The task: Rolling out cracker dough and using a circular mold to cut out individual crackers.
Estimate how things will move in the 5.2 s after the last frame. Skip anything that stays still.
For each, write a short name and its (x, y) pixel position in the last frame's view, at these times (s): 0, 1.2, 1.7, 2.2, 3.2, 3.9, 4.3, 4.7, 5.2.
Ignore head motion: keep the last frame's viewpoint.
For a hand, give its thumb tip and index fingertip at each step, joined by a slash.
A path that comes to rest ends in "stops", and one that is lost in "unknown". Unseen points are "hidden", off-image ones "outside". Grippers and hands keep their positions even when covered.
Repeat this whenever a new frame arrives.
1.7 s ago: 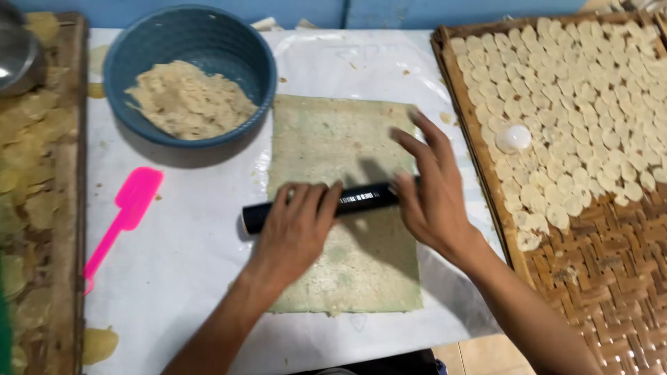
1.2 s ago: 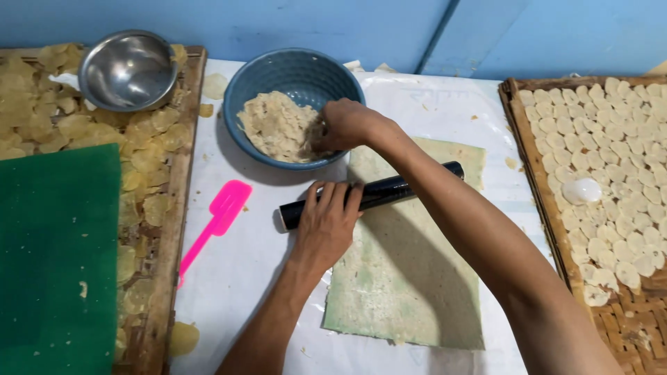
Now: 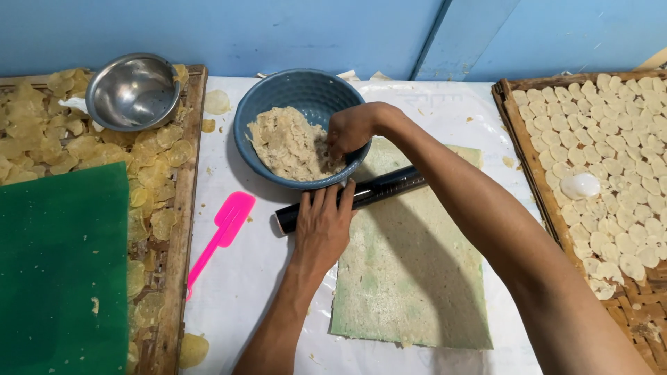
black rolling pin: (365, 194) (367, 191) (385, 193) (402, 196) (429, 199) (427, 199) (427, 239) (435, 240) (423, 201)
left hand: (355, 207)/(353, 181) (367, 205)/(355, 178) (376, 212)/(365, 185) (392, 215)/(384, 186) (417, 212)/(426, 188) (451, 204)/(437, 169) (434, 259)/(441, 230) (424, 241)/(447, 225) (450, 184)/(426, 151)
right hand: (336, 158)/(339, 155) (478, 174)/(468, 167) (480, 219)/(483, 208) (491, 231)/(481, 208) (484, 182)/(485, 155) (481, 184)/(492, 149) (503, 260)/(500, 213) (527, 240)/(507, 195) (473, 168)/(475, 136)

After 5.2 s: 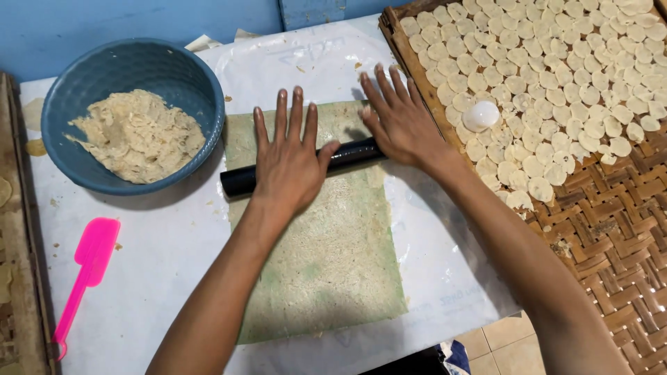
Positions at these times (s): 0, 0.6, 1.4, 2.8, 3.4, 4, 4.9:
black rolling pin: (320, 164) (343, 209) (319, 171) (268, 256) (238, 259) (228, 260) (219, 261)
left hand: (338, 140)/(311, 105) (360, 249)/(357, 206) (330, 195)/(298, 152) (266, 327)/(234, 300) (245, 334)/(217, 305) (238, 333)/(211, 304) (229, 329)/(206, 307)
right hand: (362, 115)/(364, 74) (413, 215)/(415, 160) (343, 142)/(335, 101) (392, 200)/(387, 166) (380, 183)/(383, 148) (381, 184)/(394, 148) (369, 134)/(385, 106)

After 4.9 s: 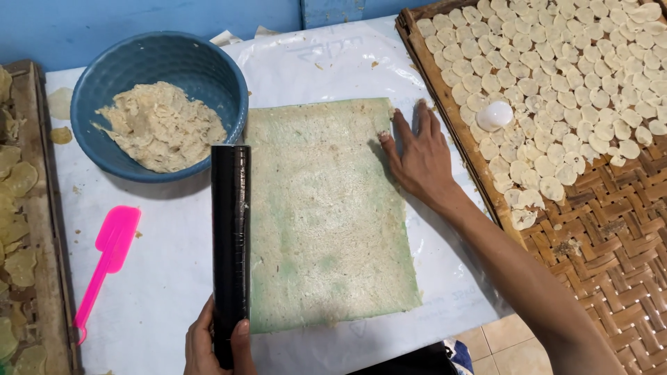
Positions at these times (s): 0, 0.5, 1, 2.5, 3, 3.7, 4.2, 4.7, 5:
black rolling pin: (231, 257) (215, 262) (216, 268) (140, 240) (142, 246) (165, 176) (164, 171) stops
left hand: (241, 324)/(217, 302) (233, 328)/(208, 306) (235, 335)/(213, 310) (192, 291)/(169, 280) (195, 291)/(172, 284) (211, 212)/(187, 210) stops
right hand: (381, 136)/(396, 109) (435, 170)/(427, 141) (432, 215)/(419, 195) (214, 173)/(208, 152) (253, 186)/(236, 143) (246, 160)/(254, 166) (252, 135)/(261, 97) (276, 150)/(262, 87) (270, 103)/(240, 122)

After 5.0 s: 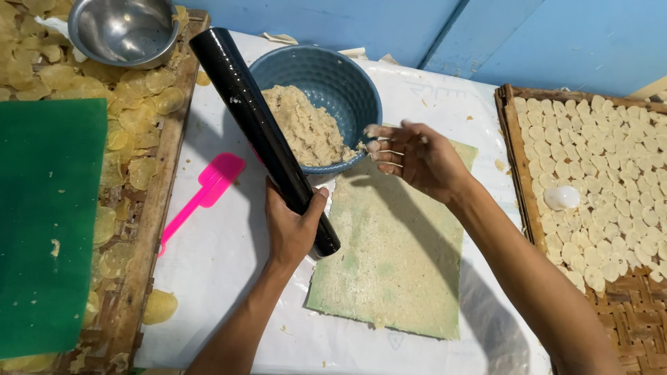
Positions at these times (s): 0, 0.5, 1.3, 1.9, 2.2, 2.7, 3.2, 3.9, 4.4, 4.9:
black rolling pin: (269, 146) (268, 146) (272, 138) (198, 187) (195, 109) (221, 141) stops
small white circular mold: (562, 197) (562, 197) (562, 197) (562, 197) (562, 197) (562, 197) (562, 197) (572, 196) (564, 199) (481, 185)
left hand: (322, 188)/(299, 179) (326, 189)/(303, 178) (317, 180)/(296, 168) (229, 223)/(179, 179) (198, 145)/(181, 103) (214, 211)/(200, 191) (257, 247)/(242, 219) (372, 144)/(363, 118) (371, 142)/(358, 115) (367, 147)/(360, 127)
right hand: (405, 122)/(368, 129) (375, 147)/(362, 149) (377, 168)/(369, 130) (344, 168)/(337, 133) (322, 188)/(311, 160) (274, 369)/(248, 349) (361, 284)/(347, 209) (564, 199)/(591, 191) (566, 193)/(576, 185) (486, 169)/(482, 177)

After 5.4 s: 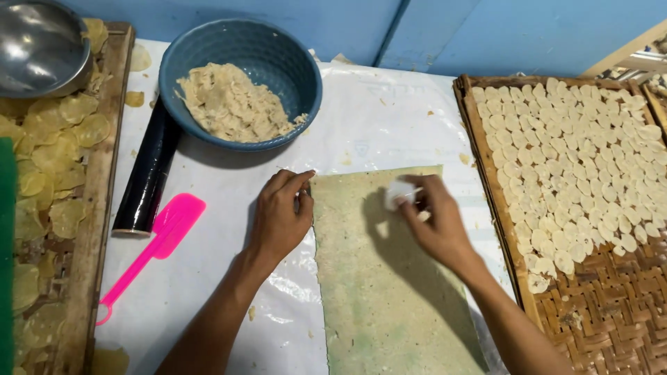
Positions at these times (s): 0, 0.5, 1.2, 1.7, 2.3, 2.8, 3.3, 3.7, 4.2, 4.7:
small white circular mold: (401, 195) (325, 196) (319, 195) (334, 187) (347, 191) (343, 190) (376, 186) (367, 187) (397, 179) (393, 184)
right hand: (402, 200)/(404, 177) (328, 209)/(329, 179) (320, 198)/(332, 182) (333, 194)/(340, 174) (342, 197)/(353, 177) (340, 194)/(349, 181) (373, 194)/(378, 175) (361, 192)/(377, 184) (391, 186)/(401, 169) (386, 189)/(401, 179)

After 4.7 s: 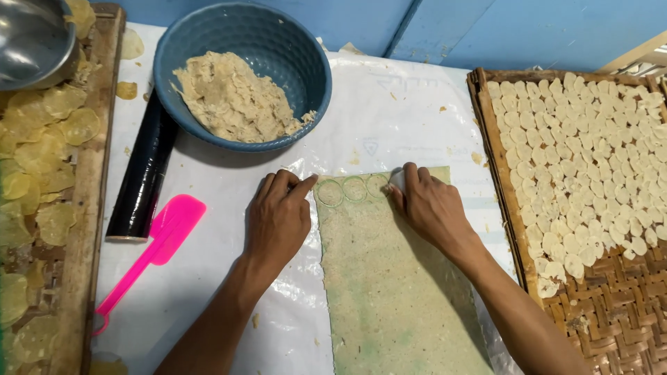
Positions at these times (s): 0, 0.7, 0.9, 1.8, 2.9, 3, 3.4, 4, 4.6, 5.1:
small white circular mold: (399, 182) (434, 177) (426, 184) (467, 176) (411, 193) (361, 219) (324, 216) (357, 215) (350, 214) (373, 207)
right hand: (393, 187)/(407, 177) (428, 180)/(439, 167) (421, 190)/(433, 172) (460, 181)/(472, 165) (403, 207)/(416, 178) (356, 231)/(362, 203) (321, 228)/(336, 205) (353, 226)/(360, 202) (346, 222)/(358, 203) (369, 215)/(376, 194)

